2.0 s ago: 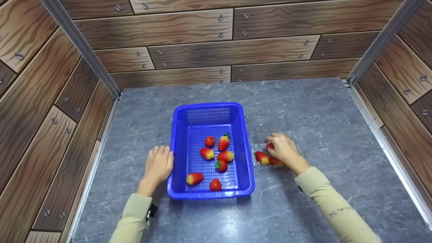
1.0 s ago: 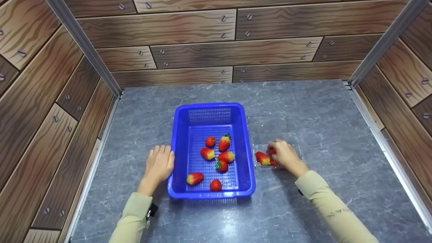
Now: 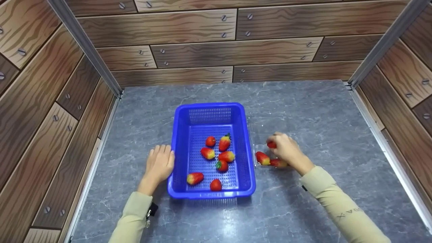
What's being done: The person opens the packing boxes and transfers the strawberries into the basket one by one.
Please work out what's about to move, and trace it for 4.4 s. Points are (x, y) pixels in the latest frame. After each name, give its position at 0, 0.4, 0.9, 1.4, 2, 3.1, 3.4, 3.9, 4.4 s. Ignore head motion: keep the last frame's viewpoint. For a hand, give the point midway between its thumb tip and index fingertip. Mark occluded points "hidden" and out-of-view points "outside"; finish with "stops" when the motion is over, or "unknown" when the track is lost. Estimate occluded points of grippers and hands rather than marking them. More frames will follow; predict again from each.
small round red strawberry: (271, 144) (263, 140) (246, 135) (223, 136) (200, 147) (196, 161) stops
right hand: (274, 149) (266, 145) (248, 139) (227, 142) (207, 153) (204, 164) (204, 164) (203, 158) (210, 148)

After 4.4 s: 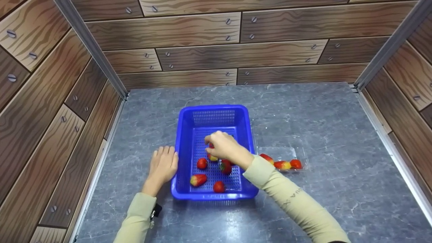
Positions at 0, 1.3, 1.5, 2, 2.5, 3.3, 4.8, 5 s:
long red and yellow strawberry: (267, 159) (267, 159) (267, 159) (265, 159) (265, 158) (269, 152) (218, 163) (215, 167)
right hand: (213, 150) (267, 150) (271, 156) (270, 161) (270, 159) (273, 154) (224, 167) (222, 170)

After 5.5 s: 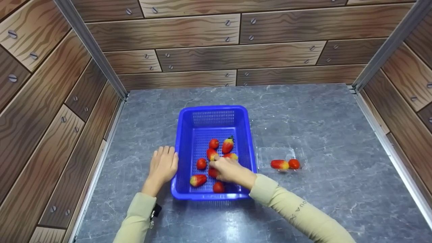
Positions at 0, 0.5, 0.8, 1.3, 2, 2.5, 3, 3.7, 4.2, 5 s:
long red and yellow strawberry: (279, 165) (279, 165) (279, 165) (279, 165) (279, 165) (279, 165) (279, 165) (280, 165) (278, 161) (275, 150)
right hand: (221, 175) (224, 175) (222, 174) (224, 172) (237, 152) (263, 144) (283, 160) (281, 168) (279, 166) (275, 153)

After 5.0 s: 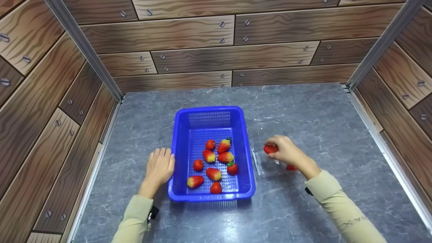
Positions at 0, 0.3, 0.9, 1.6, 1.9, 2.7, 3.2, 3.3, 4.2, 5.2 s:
long red and yellow strawberry: (271, 149) (263, 146) (242, 153) (227, 175) (226, 181) (224, 184) (224, 184) (225, 183) (228, 184) (228, 184)
right hand: (271, 153) (263, 151) (242, 157) (229, 179) (232, 185) (232, 185) (230, 185) (231, 184) (244, 159) (292, 165)

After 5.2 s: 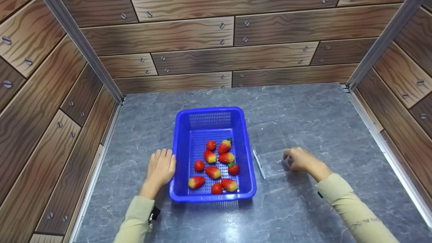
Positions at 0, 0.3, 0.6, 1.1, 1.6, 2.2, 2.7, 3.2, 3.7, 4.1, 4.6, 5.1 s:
small round red strawberry: (293, 168) (291, 165) (289, 165) (285, 167) (283, 164) (286, 155) (285, 143) (265, 130) (236, 128) (216, 132) (197, 141) (196, 148)
right hand: (292, 165) (294, 168) (294, 169) (291, 174) (288, 171) (290, 160) (289, 148) (271, 135) (242, 133) (222, 137) (203, 145) (203, 151)

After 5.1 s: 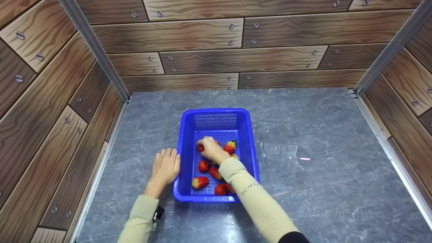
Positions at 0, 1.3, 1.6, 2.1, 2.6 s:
right hand: (207, 151) (208, 139) (216, 133) (238, 128) (252, 143)

